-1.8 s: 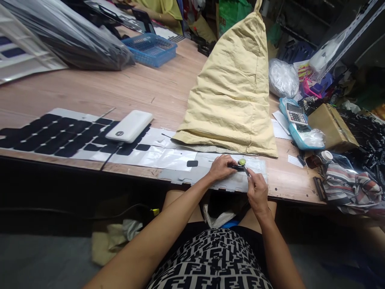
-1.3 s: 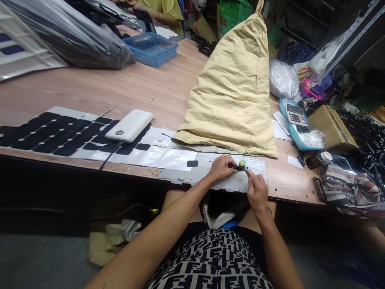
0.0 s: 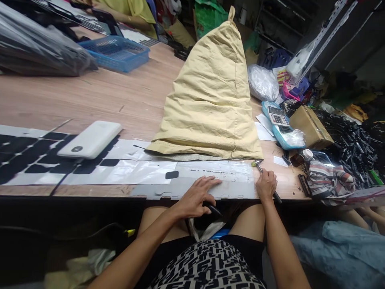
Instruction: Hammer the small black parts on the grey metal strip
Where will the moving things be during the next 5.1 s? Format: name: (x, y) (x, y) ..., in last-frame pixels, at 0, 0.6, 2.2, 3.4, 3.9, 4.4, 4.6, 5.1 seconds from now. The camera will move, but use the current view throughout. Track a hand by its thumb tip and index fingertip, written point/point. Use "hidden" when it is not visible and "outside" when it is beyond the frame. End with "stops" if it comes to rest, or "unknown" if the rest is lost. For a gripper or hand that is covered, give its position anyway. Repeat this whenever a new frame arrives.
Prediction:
small yellow-faced hammer: (265, 177) (264, 176) (265, 177) (264, 177) (259, 181) (234, 187) (233, 191) (250, 182)
small black oblong part: hidden hidden hidden (207, 176) (224, 178) (220, 177) (222, 177) (224, 178)
left hand: (209, 212)/(213, 208) (206, 171)/(207, 168) (226, 156)/(224, 161) (202, 181)/(203, 177) (220, 181)/(220, 177) stops
right hand: (262, 175)/(262, 170) (263, 174)/(263, 169) (262, 175)/(262, 170) (262, 175)/(262, 170) (258, 181)/(256, 176) (235, 189)/(230, 178) (234, 192)/(228, 182) (250, 183)/(247, 174)

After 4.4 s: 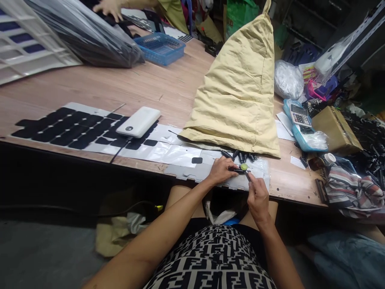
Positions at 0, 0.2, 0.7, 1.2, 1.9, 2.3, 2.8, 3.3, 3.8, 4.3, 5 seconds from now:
small yellow-faced hammer: (251, 181) (250, 185) (266, 179) (281, 178) (280, 178) (280, 179) (253, 181) (250, 182) (279, 177) stops
small black oblong part: (238, 170) (239, 170) (241, 171) (235, 189) hidden hidden hidden hidden hidden hidden hidden
small black oblong part: (226, 155) (226, 155) (226, 155) (226, 155) (226, 158) (234, 169) (237, 168) (237, 168) (237, 169) (233, 193) hidden
left hand: (237, 173)/(239, 169) (238, 173)/(239, 170) (236, 174)/(238, 171) (232, 190)/(234, 187) (225, 159)/(229, 156) (236, 174)/(237, 166) (234, 171)/(235, 168) (234, 170)/(235, 168) (235, 172)/(234, 170) (230, 193)/(233, 190) (235, 157)/(232, 156)
right hand: (252, 183)/(248, 172) (250, 186)/(245, 175) (266, 180)/(263, 171) (278, 176)/(279, 169) (279, 177)/(279, 170) (279, 177)/(279, 171) (252, 180)/(249, 171) (249, 182)/(245, 172) (278, 176)/(276, 169) (280, 175)/(280, 168) (280, 175)/(280, 169)

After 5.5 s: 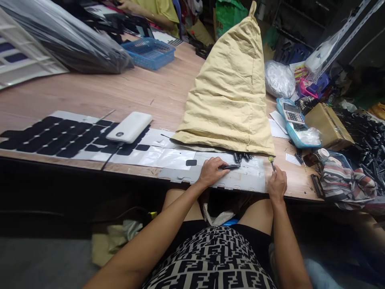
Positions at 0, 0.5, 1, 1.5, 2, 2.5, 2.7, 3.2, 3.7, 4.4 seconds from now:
small yellow-faced hammer: (276, 174) (245, 176) (245, 178) (275, 172) (275, 173) (275, 173) (275, 172) (274, 173) (251, 179) (245, 181)
small black oblong part: (230, 166) (228, 166) (228, 167) (231, 170) (223, 192) hidden hidden hidden hidden hidden
small black oblong part: (236, 157) (236, 157) (236, 157) (236, 157) (236, 157) (234, 156) (231, 156) (231, 168) stops
left hand: (227, 169)/(227, 167) (228, 169)/(228, 166) (227, 169)/(227, 167) (228, 173)/(227, 171) (223, 197)/(225, 192) (237, 156)/(233, 159) (233, 160)/(230, 160) (228, 173)/(228, 168) stops
right hand: (275, 172)/(274, 165) (243, 176)/(238, 167) (246, 177)/(240, 169) (274, 169)/(273, 163) (274, 169)/(273, 163) (273, 169)/(273, 164) (273, 170)/(273, 164) (273, 169)/(273, 163) (252, 178)/(249, 170) (244, 180)/(239, 171)

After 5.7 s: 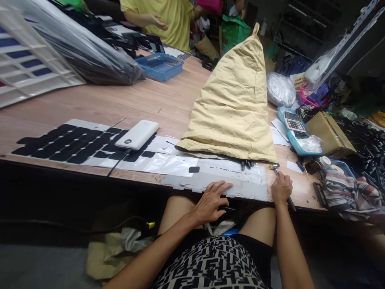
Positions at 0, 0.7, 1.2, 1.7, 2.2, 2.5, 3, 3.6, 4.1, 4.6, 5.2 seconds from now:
small yellow-faced hammer: (280, 181) (280, 182) (280, 183) (248, 187) (249, 189) (271, 182) (279, 184) stops
small black oblong part: (243, 165) (240, 165) (232, 174) (232, 175) (232, 175) (232, 175) (231, 186) hidden hidden hidden hidden
small black oblong part: hidden hidden (248, 165) (248, 165) (248, 165) (248, 165) (248, 165) (248, 165) (242, 161) (229, 175) (227, 174)
left hand: (223, 213)/(226, 208) (239, 169)/(238, 167) (233, 177)/(233, 174) (233, 179)/(232, 176) (233, 178)/(234, 175) (233, 179)/(232, 176) (230, 191)/(232, 187) (238, 180)/(237, 179) (243, 160)/(240, 163) (226, 179)/(227, 175) (228, 177)/(228, 173)
right hand: (279, 178)/(279, 173) (279, 179)/(278, 173) (279, 180)/(279, 174) (246, 187)/(242, 177) (249, 187)/(243, 179) (271, 181)/(269, 173) (278, 181)/(277, 175) stops

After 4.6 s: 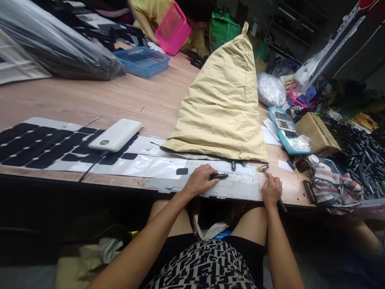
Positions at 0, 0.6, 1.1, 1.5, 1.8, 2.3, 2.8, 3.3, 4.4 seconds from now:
small yellow-faced hammer: (270, 182) (270, 182) (234, 186) (234, 185) (238, 186) (269, 182) stops
small black oblong part: (219, 176) (217, 174) (219, 174) (219, 173) (219, 174) (218, 178) (214, 200) hidden hidden
small black oblong part: (233, 165) (233, 165) (233, 165) (233, 165) (233, 165) (233, 165) (233, 165) (233, 165) (221, 174)
left hand: (217, 179)/(218, 175) (218, 178)/(219, 173) (219, 177)/(220, 173) (219, 177)/(220, 174) (219, 178)/(220, 174) (219, 181)/(218, 178) (211, 203)/(215, 200) (232, 173)/(227, 172) (220, 176)/(220, 173)
right hand: (269, 180)/(268, 173) (269, 180)/(267, 175) (233, 186)/(227, 176) (234, 185)/(228, 177) (238, 185)/(233, 176) (268, 180)/(266, 174) (267, 181)/(267, 174) (267, 181)/(266, 174) (268, 183)/(267, 182)

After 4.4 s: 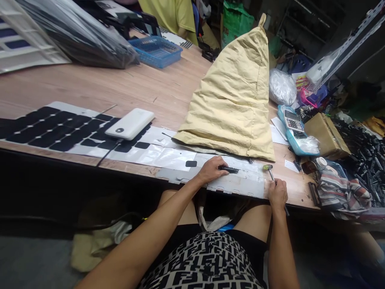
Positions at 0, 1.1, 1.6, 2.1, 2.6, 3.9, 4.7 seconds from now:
small yellow-faced hammer: (274, 182) (244, 182) (274, 178) (275, 179) (275, 179) (274, 178) (257, 182)
small black oblong part: (229, 169) (229, 168) (230, 168) (226, 197) hidden hidden hidden
small black oblong part: (250, 161) (250, 161) (250, 161) (250, 161) (250, 161) (239, 169) (236, 171)
left hand: (228, 171)/(227, 168) (229, 170)/(230, 169) (229, 171)/(229, 169) (223, 200)/(226, 194) (239, 173)/(240, 172) (235, 172)/(236, 170) (232, 172)/(233, 169)
right hand: (274, 182)/(273, 181) (245, 183)/(239, 175) (275, 178)/(273, 173) (274, 179)/(274, 173) (273, 179)/(273, 173) (274, 179)/(273, 173) (257, 182)/(255, 176)

